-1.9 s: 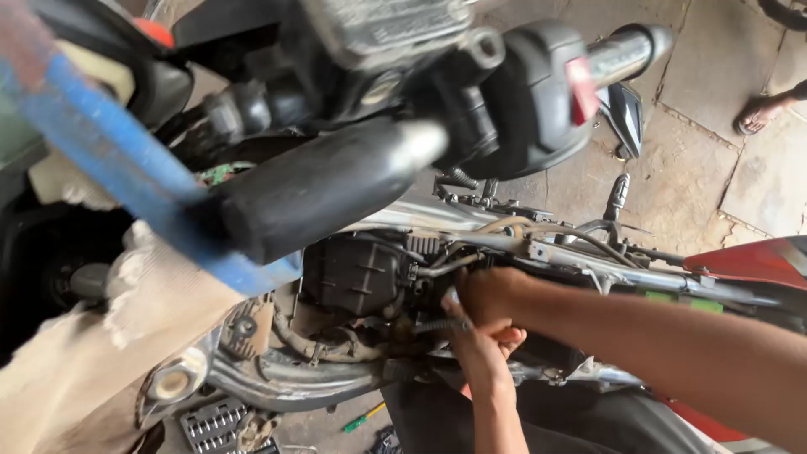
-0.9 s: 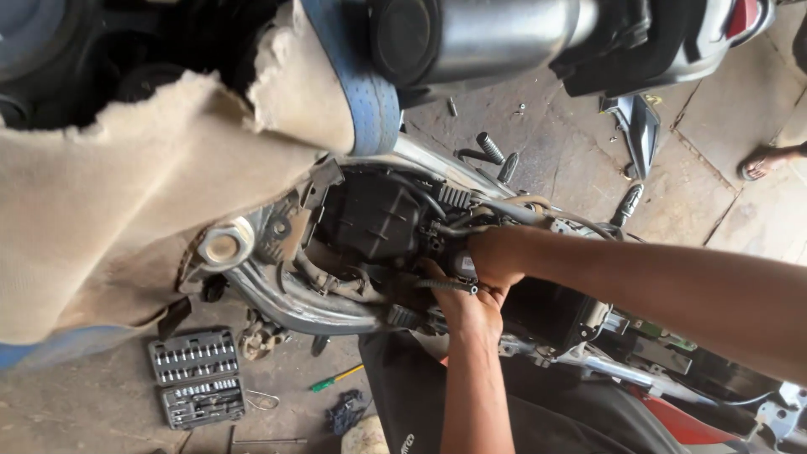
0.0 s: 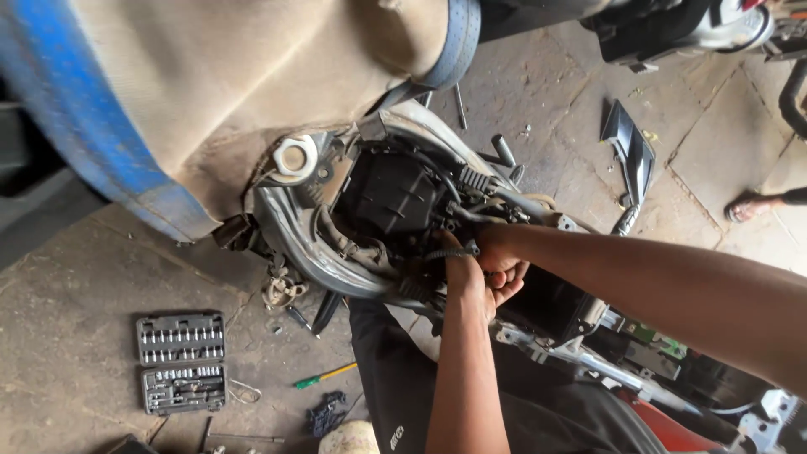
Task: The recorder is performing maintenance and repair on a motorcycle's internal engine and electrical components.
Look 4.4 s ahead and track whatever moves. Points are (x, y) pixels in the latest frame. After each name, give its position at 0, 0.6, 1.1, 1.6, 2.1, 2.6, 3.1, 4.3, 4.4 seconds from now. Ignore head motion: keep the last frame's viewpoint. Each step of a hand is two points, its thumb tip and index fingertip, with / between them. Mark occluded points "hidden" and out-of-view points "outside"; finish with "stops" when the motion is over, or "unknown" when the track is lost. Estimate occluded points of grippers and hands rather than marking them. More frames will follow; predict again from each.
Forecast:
left hand: (439, 230)/(498, 250) (443, 257)/(471, 258) (442, 252)/(480, 236) (475, 298)/(477, 290) (419, 318)/(432, 311) (468, 345)/(480, 359) (456, 242)/(496, 236) (426, 236)/(466, 228) (424, 250)/(458, 251)
right hand: (467, 268)/(477, 268) (587, 277)/(571, 263) (505, 280)/(493, 229) (493, 251)/(477, 232) (514, 257)/(482, 217) (520, 254)/(488, 218) (498, 251)/(479, 229) (476, 254)/(472, 257) (477, 255)/(473, 258)

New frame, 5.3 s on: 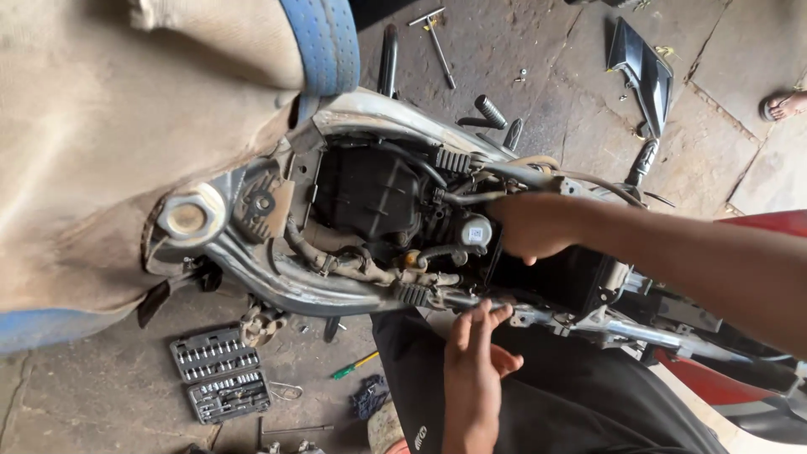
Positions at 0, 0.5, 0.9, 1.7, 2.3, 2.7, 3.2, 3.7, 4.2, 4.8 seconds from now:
small black-handled screwdriver: (309, 340) (309, 340) (309, 340) (309, 340) (371, 299) (475, 370) (233, 452) (274, 398) (291, 232) (280, 168)
left hand: (476, 308)/(490, 300) (360, 400)/(363, 407) outside unknown
right hand: (517, 243)/(495, 218) (512, 220)/(494, 171) (502, 179)/(494, 149) (420, 338)/(415, 333) (371, 330)/(356, 309) (452, 366)/(443, 330) (453, 253)/(435, 216) (485, 279)/(462, 262) (498, 252)/(487, 217) (495, 242)/(481, 202)

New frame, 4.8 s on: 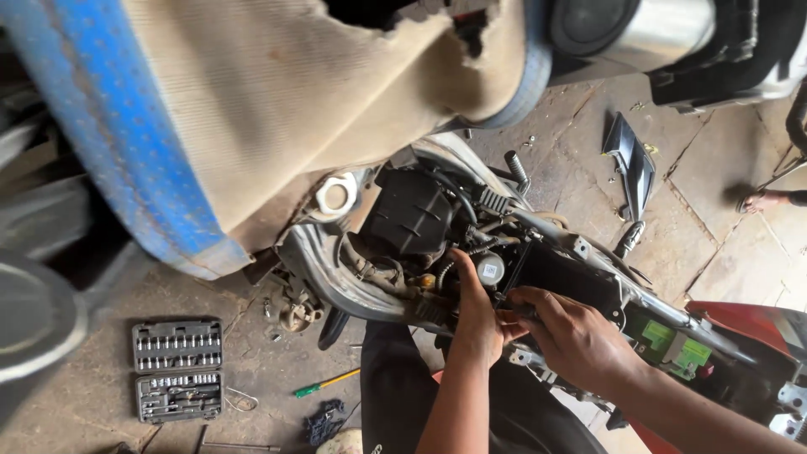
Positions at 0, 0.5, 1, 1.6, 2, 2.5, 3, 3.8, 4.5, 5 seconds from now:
left hand: (449, 260)/(478, 282) (452, 255)/(493, 276) (444, 263)/(497, 275) (430, 265)/(467, 277) (435, 269)/(485, 280) (499, 291)/(503, 286) (487, 293)/(490, 297) (464, 291)/(466, 297) (452, 280)/(465, 284) (406, 291)/(421, 297)
right hand: (525, 326)/(519, 292) (525, 340)/(510, 316) (529, 323)/(513, 303) (510, 330)/(499, 298) (504, 323)/(525, 295) (518, 336)/(501, 291) (516, 336)/(518, 325) (495, 327)/(481, 299) (485, 333)/(480, 312) (472, 306)/(472, 303)

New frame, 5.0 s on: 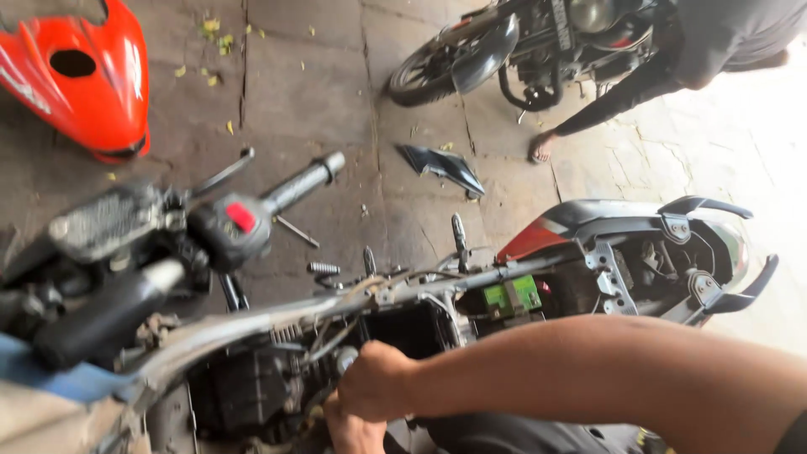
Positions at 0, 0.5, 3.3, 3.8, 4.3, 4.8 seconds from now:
left hand: (364, 403)/(379, 394) (378, 379)/(378, 363) (347, 370)/(374, 345) (346, 369)/(377, 331) (350, 366)/(378, 338) (349, 364)/(371, 323)
right hand: (374, 401)/(375, 396) (371, 399)/(358, 388) (409, 387)/(397, 380) (400, 383)/(401, 377) (411, 389)/(379, 373) (403, 381)/(394, 374)

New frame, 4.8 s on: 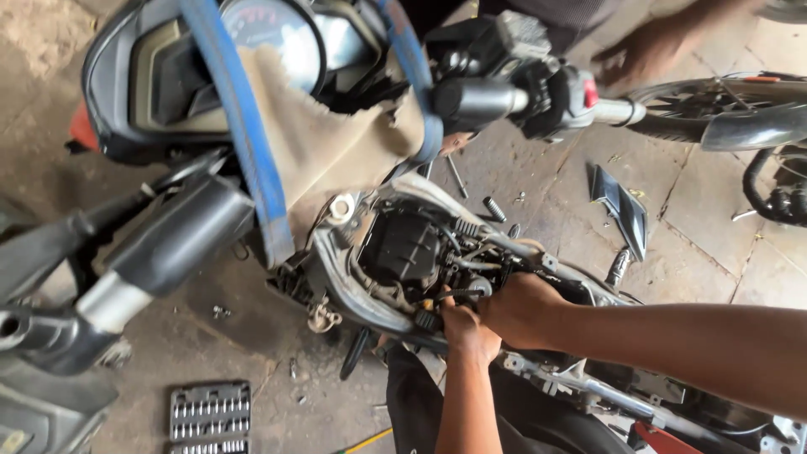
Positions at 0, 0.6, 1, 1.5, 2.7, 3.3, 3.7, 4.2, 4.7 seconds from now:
left hand: (445, 285)/(483, 271) (443, 282)/(481, 270) (483, 271)/(453, 284) (468, 297)/(459, 293) (457, 290)/(446, 283) (466, 299)/(458, 289) (471, 294)/(461, 286) (461, 284)/(451, 279) (453, 289)/(452, 281)
right hand: (501, 328)/(492, 317) (500, 316)/(469, 293) (484, 324)/(477, 302) (470, 293)/(475, 282) (445, 269)/(443, 280) (454, 277)/(448, 285) (466, 286)/(463, 281) (506, 301)/(503, 290) (504, 310)/(504, 300)

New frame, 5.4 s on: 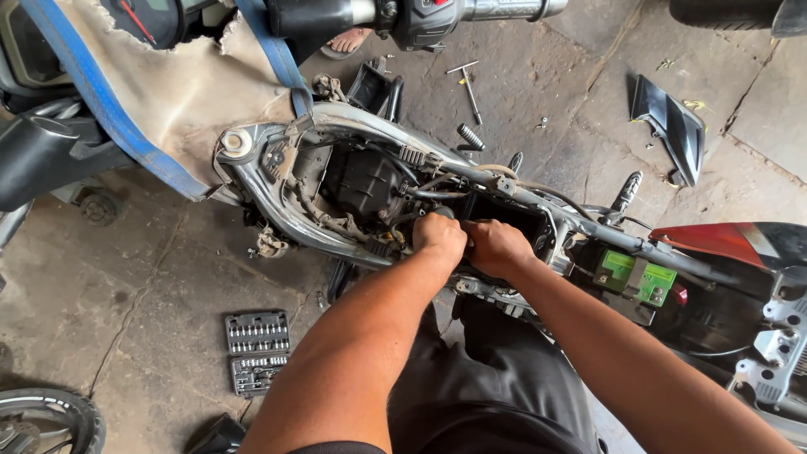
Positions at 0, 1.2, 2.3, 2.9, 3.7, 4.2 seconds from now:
left hand: (445, 246)/(444, 243) (445, 247)/(439, 241) (443, 257)/(437, 251) (431, 271)/(425, 268) (391, 425)/(390, 439) (390, 413)/(391, 425)
right hand: (469, 247)/(467, 238) (464, 248)/(463, 237) (463, 247)/(463, 233) (468, 243)/(466, 232) (472, 255)/(463, 205) (508, 252)/(501, 233)

